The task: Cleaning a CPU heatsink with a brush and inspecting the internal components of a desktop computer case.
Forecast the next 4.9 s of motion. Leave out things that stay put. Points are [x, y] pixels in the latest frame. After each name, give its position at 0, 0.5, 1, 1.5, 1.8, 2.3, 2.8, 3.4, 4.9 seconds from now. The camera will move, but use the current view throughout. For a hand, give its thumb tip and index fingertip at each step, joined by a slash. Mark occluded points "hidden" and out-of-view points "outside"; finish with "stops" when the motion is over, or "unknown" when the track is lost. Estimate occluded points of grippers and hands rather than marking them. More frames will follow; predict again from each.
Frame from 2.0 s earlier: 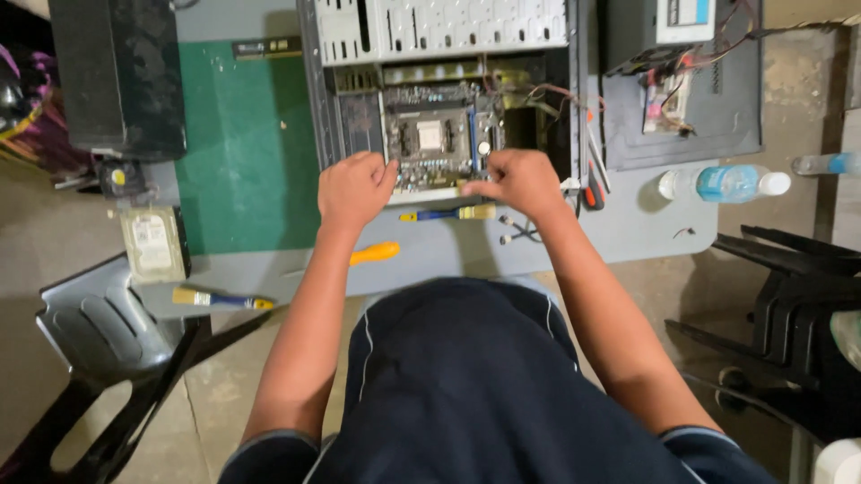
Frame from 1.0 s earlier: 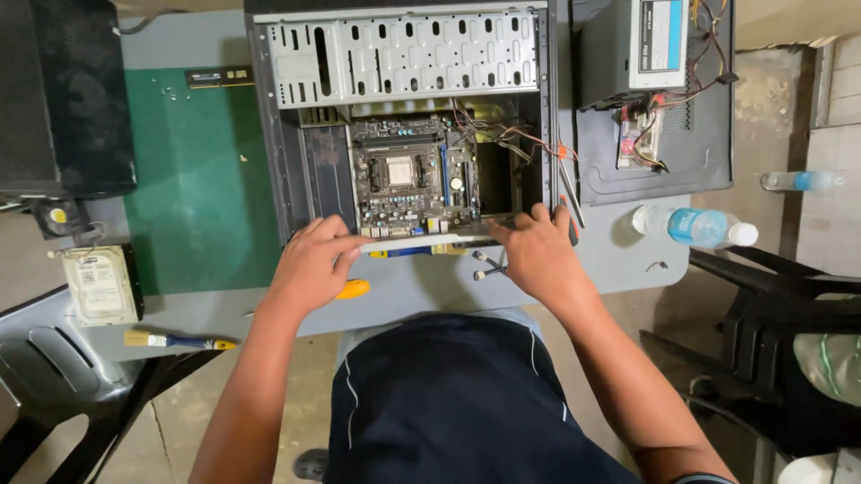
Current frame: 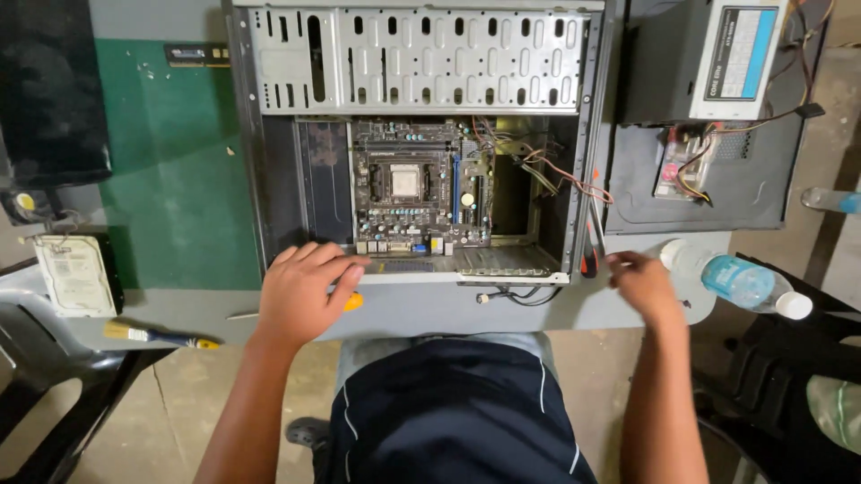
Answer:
left hand: [361, 269]/[357, 271] [321, 260]/[334, 250] [372, 203]/[356, 188] [367, 194]/[354, 187] [365, 189]/[356, 184] [350, 191]/[357, 185] [352, 176]/[353, 141] [365, 171]/[356, 146] [316, 194]/[355, 152]
right hand: [611, 260]/[610, 261] [598, 266]/[614, 257] [496, 214]/[506, 220] [503, 199]/[497, 203] [500, 203]/[496, 205] [468, 231]/[462, 175] [463, 206]/[460, 158] [457, 222]/[463, 153] [410, 254]/[410, 234]

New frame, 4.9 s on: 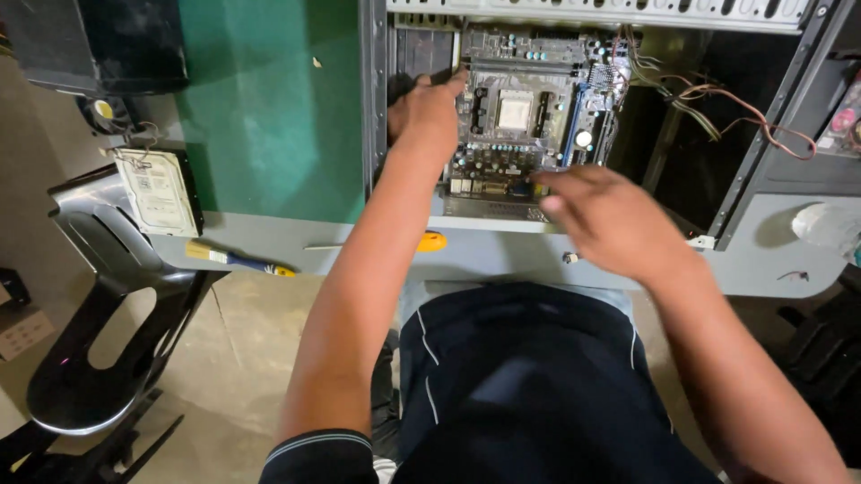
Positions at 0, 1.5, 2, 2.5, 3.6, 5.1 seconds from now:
left hand: [420, 123]/[464, 74] [457, 168]/[426, 61] [452, 172]/[417, 85] [439, 161]/[418, 82] [425, 139]/[458, 55] [434, 132]/[456, 60]
right hand: [546, 204]/[538, 179] [630, 246]/[642, 215] [584, 272]/[579, 204] [576, 264]/[570, 202] [581, 201]/[613, 86] [556, 193]/[595, 78]

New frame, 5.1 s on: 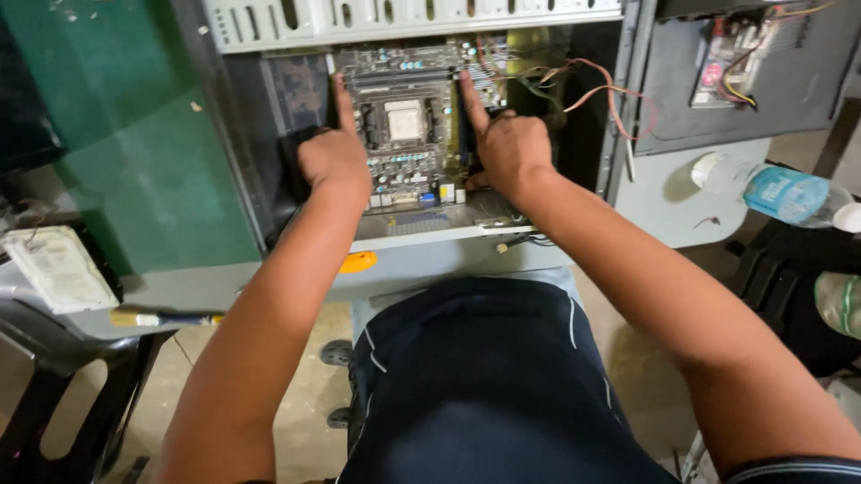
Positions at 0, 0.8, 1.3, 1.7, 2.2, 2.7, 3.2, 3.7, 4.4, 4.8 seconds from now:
left hand: [331, 152]/[334, 79] [352, 170]/[341, 82] [353, 168]/[342, 84] [356, 167]/[343, 80] [356, 168]/[343, 81] [356, 169]/[342, 74] [356, 162]/[340, 81] [358, 156]/[342, 90] [399, 177]/[298, 83] [329, 179]/[295, 142]
right hand: [460, 191]/[467, 76] [499, 172]/[516, 126] [495, 148]/[513, 85] [493, 140]/[506, 70] [504, 169]/[508, 137] [497, 183]/[491, 159] [492, 188]/[503, 77] [490, 197]/[500, 81] [466, 183]/[521, 61] [500, 179]/[514, 117]

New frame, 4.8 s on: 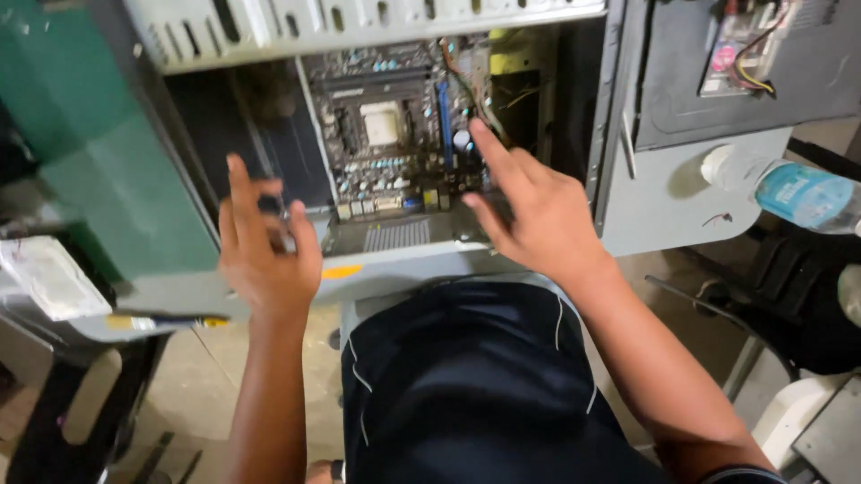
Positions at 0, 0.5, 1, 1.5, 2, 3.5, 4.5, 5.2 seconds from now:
open desktop computer case: [387, 78] [387, 78] [387, 78] [387, 78] [387, 78] [389, 101] [370, 62] [398, 94]
left hand: [284, 198]/[235, 166] [284, 209]/[280, 183] [281, 206]/[306, 195] [277, 210]/[304, 200] [285, 218]/[309, 213] [281, 227]/[306, 209] [280, 219]/[309, 207] [325, 238]/[347, 230]
right hand: [469, 193]/[477, 130] [555, 288]/[506, 256] [536, 282]/[500, 252] [533, 300]/[510, 252] [529, 184]/[531, 199] [574, 285]/[562, 291] [631, 191]/[644, 147] [601, 179]/[619, 161]

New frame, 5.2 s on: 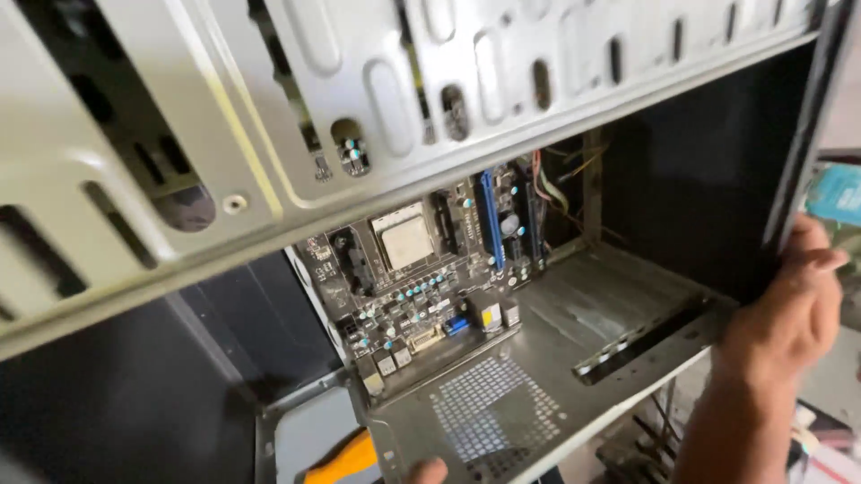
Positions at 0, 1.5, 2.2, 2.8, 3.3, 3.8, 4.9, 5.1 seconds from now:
open desktop computer case: [404, 188] [559, 170] [468, 155] [457, 167] stops
black and orange screwdriver: [684, 214] [684, 214] [684, 214] [684, 214] [684, 214] [684, 214] [766, 205] [694, 202]
left hand: [381, 449]/[407, 418] outside/[350, 474] outside outside/[402, 459] outside/[389, 465] outside/[388, 470] outside/[386, 483] outside
right hand: [837, 268]/[758, 219] outside/[763, 194] outside [653, 304]/[647, 297] [732, 234]/[729, 232] [673, 227]/[673, 225] [788, 243]/[764, 258] [697, 255]/[700, 255]

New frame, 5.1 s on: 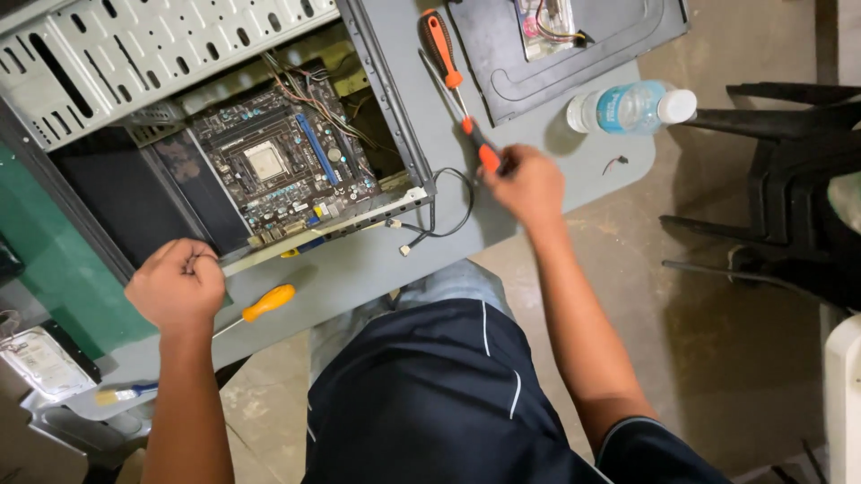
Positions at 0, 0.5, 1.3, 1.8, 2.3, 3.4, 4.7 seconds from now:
black and orange screwdriver: [470, 128] [451, 151] [449, 177] [441, 180] [436, 181] [412, 227] [351, 270]
left hand: [195, 272]/[211, 264] [196, 262]/[205, 264] [185, 257]/[195, 260] [191, 258]/[201, 263] [191, 258]/[202, 263] [202, 295]/[198, 303] [180, 290]/[191, 299]
right hand: [483, 171]/[499, 174] [459, 191]/[486, 178] [461, 193]/[487, 181] [462, 193]/[487, 182] [463, 193]/[488, 179] [469, 206]/[488, 200] [455, 295]/[456, 297]

